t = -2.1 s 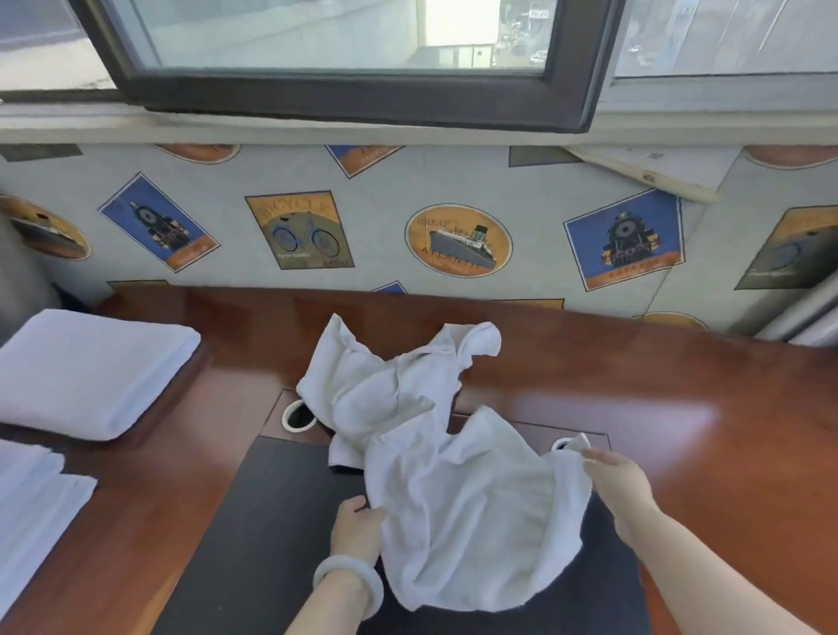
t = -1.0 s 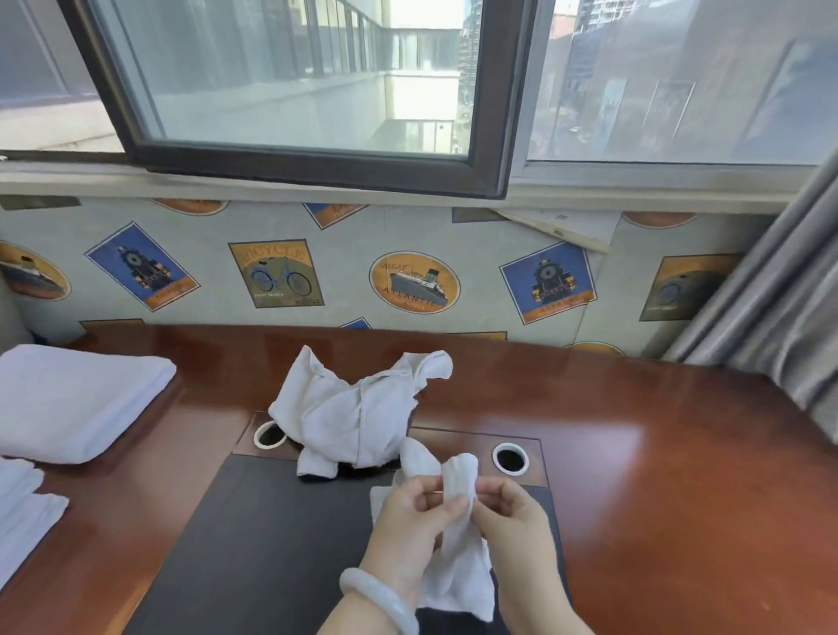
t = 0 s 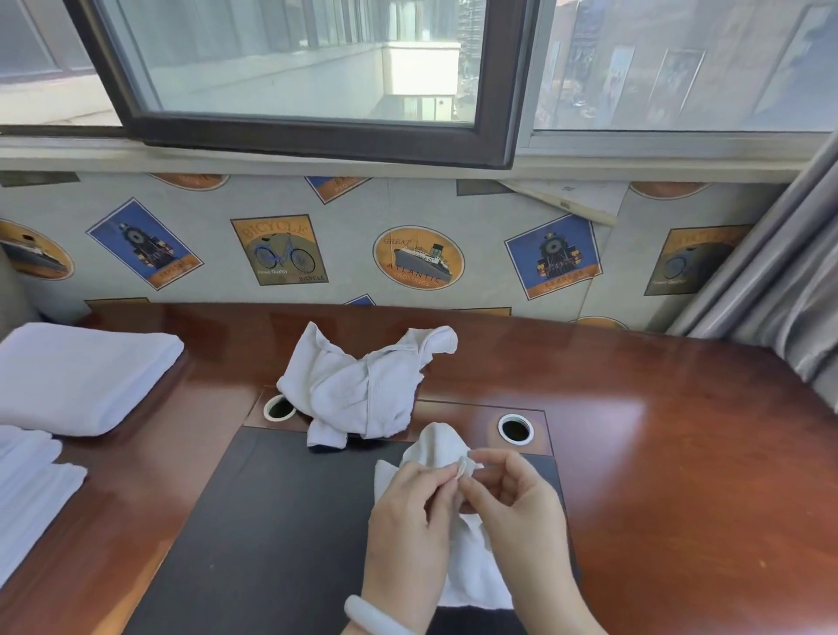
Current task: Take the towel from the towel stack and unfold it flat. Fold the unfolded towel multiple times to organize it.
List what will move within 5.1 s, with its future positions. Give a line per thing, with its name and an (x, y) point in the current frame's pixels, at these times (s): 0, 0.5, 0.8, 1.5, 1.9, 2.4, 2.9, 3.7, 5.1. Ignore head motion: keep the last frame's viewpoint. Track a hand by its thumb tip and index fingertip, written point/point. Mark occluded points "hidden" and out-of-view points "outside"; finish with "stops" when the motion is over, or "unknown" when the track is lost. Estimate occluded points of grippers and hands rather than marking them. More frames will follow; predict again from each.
white towel: (458, 524) (468, 525) (468, 420) (468, 435) (444, 365) (434, 487) (441, 562) (438, 589) (438, 589)
left hand: (458, 481)/(466, 466) (441, 458)/(436, 459) (365, 466)/(389, 453) (307, 340)/(331, 336) (305, 289)/(318, 278) (302, 584)/(317, 579) outside outside (352, 505)/(337, 483)
right hand: (463, 486)/(462, 468) (464, 445)/(455, 433) (549, 287)/(549, 275) (648, 330)/(651, 323) (650, 294)/(646, 295) (570, 602)/(580, 598) outside outside (488, 514)/(510, 492)

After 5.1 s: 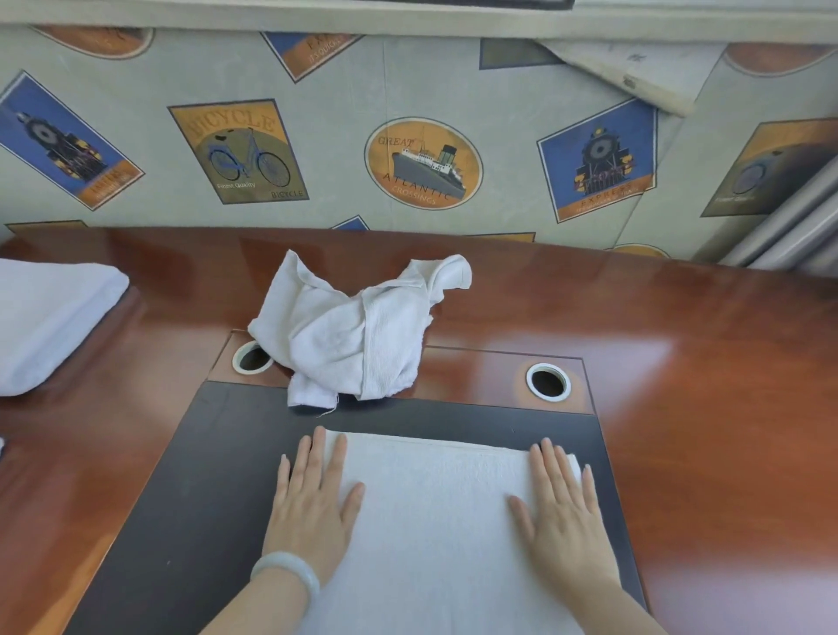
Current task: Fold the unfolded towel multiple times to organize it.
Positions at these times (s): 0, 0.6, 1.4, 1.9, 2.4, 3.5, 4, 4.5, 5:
white towel: (443, 543) (443, 543) (443, 543) (451, 545) (449, 562) outside outside outside outside
left hand: (348, 480)/(328, 449) (380, 507)/(367, 460) outside/(298, 632) outside outside outside (246, 616)/outside (243, 591)/(228, 631) (354, 628)/(344, 577)
right hand: (518, 488)/(542, 458) (497, 495)/(516, 458) outside outside outside (594, 618)/(587, 621) (544, 540)/(562, 570) (554, 534)/(564, 573) (437, 614)/(434, 552)

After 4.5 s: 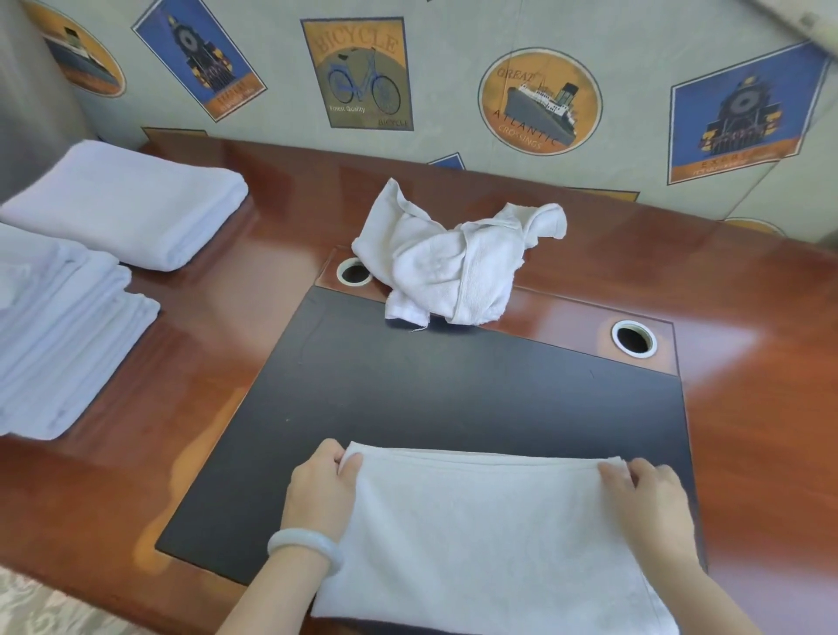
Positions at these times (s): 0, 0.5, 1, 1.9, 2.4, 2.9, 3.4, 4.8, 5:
white towel: (487, 543) (484, 527) (484, 527) (484, 527) (484, 527) (462, 524) (449, 521) (475, 520) (477, 519)
left hand: (348, 452)/(337, 477) (437, 499)/(426, 463) (426, 485)/(426, 446) (412, 477)/(401, 438) (396, 473)/(388, 431) (336, 516)/(318, 531) (298, 531)/(301, 526) (598, 566)/(613, 518) (596, 564)/(612, 516)
right hand: (624, 467)/(630, 500) (508, 506)/(507, 461) (575, 488)/(589, 461) (453, 474)/(449, 441) (527, 457)/(550, 421) (374, 468)/(365, 431) (367, 471)/(363, 427) outside (671, 628)/(667, 628)

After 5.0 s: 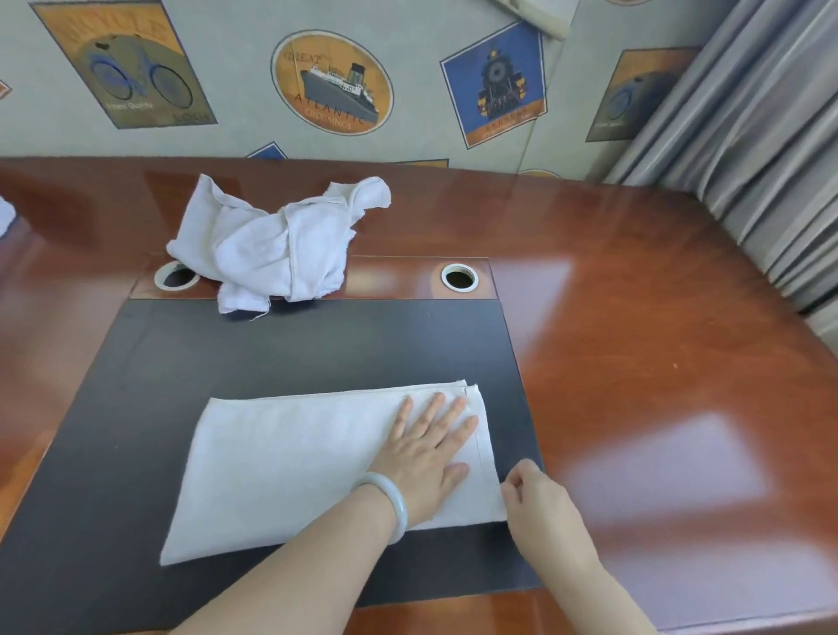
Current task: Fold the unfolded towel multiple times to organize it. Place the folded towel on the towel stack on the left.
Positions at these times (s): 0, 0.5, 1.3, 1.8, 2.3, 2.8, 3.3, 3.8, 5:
white towel: (338, 469) (338, 469) (344, 466) (194, 484) outside outside outside outside outside
left hand: (455, 467)/(463, 425) (255, 455)/(251, 422) (192, 458)/(189, 490) (15, 437)/(39, 451) outside unknown
right hand: (513, 490)/(511, 492) (416, 431)/(424, 398) (471, 438)/(481, 454) (305, 377)/(296, 378) outside outside outside outside outside

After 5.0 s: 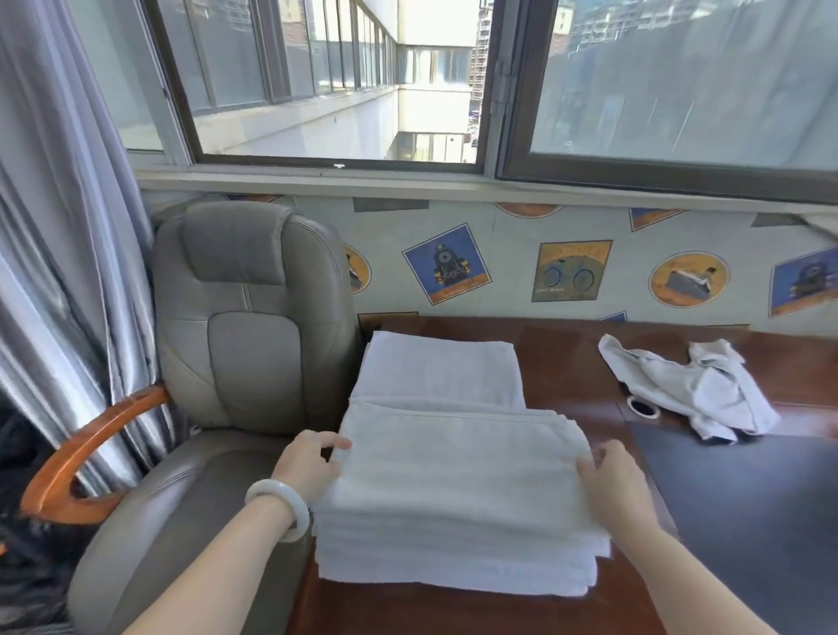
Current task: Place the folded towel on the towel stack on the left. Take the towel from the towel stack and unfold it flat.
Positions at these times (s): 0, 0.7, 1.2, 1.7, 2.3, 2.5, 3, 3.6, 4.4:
white towel: (694, 386) (694, 386) (694, 386) (694, 386) (694, 386) (689, 384) (704, 370) (786, 393) outside
left hand: (329, 461)/(351, 447) (408, 454)/(395, 414) (501, 425)/(489, 398) (775, 467)/(743, 449) (747, 408)/(729, 391) (736, 403)/(729, 391) (780, 394)/(757, 399) (807, 389)/(791, 408) outside
right hand: (586, 461)/(591, 458) (520, 458)/(532, 417) (577, 439)/(585, 422) (819, 464)/(808, 452) (796, 415)/(782, 398) (774, 407)/(748, 389) (810, 325)/(795, 316) outside outside

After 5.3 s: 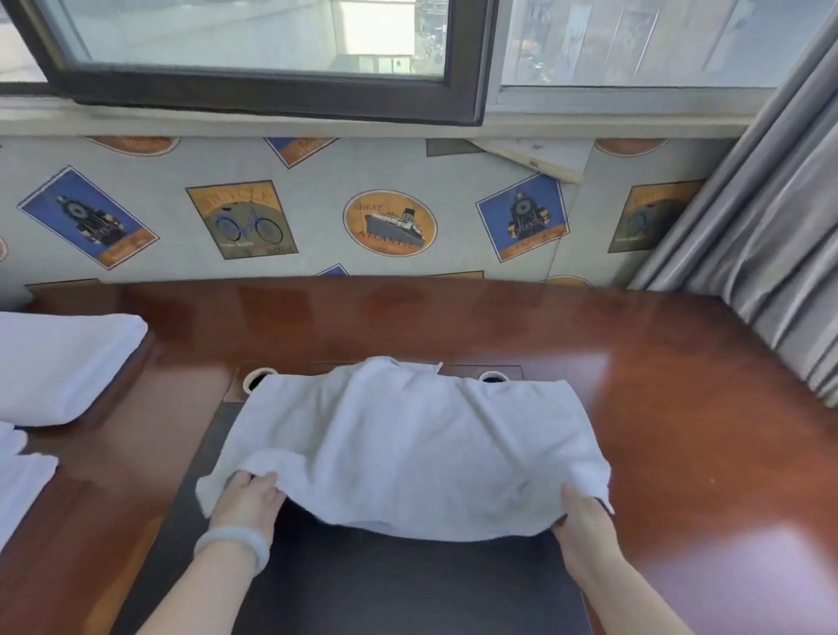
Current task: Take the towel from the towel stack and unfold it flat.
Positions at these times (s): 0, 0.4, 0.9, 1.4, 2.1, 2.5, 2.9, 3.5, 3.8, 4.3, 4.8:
white towel: (412, 452) (409, 445) (400, 444) (402, 445) (400, 440) (401, 441) (391, 426) (391, 429) (389, 422) (454, 343) (434, 370)
left hand: (274, 477)/(281, 462) (392, 528)/(402, 497) (393, 510)/(402, 494) (415, 467)/(435, 447) (425, 469)/(440, 434) (421, 452)/(431, 411) (431, 447)/(453, 399) (443, 443)/(466, 399) (428, 392)/(454, 378) (289, 312)/(316, 315) (264, 260)/(294, 264)
right hand: (563, 489)/(553, 476) (439, 527)/(421, 486) (392, 505)/(395, 485) (478, 456)/(478, 449) (478, 433)/(484, 423) (476, 438)/(476, 427) (455, 401)/(456, 396) (451, 397)/(449, 399) (463, 362)/(466, 346) (589, 240)/(588, 214) (609, 287)/(613, 285)

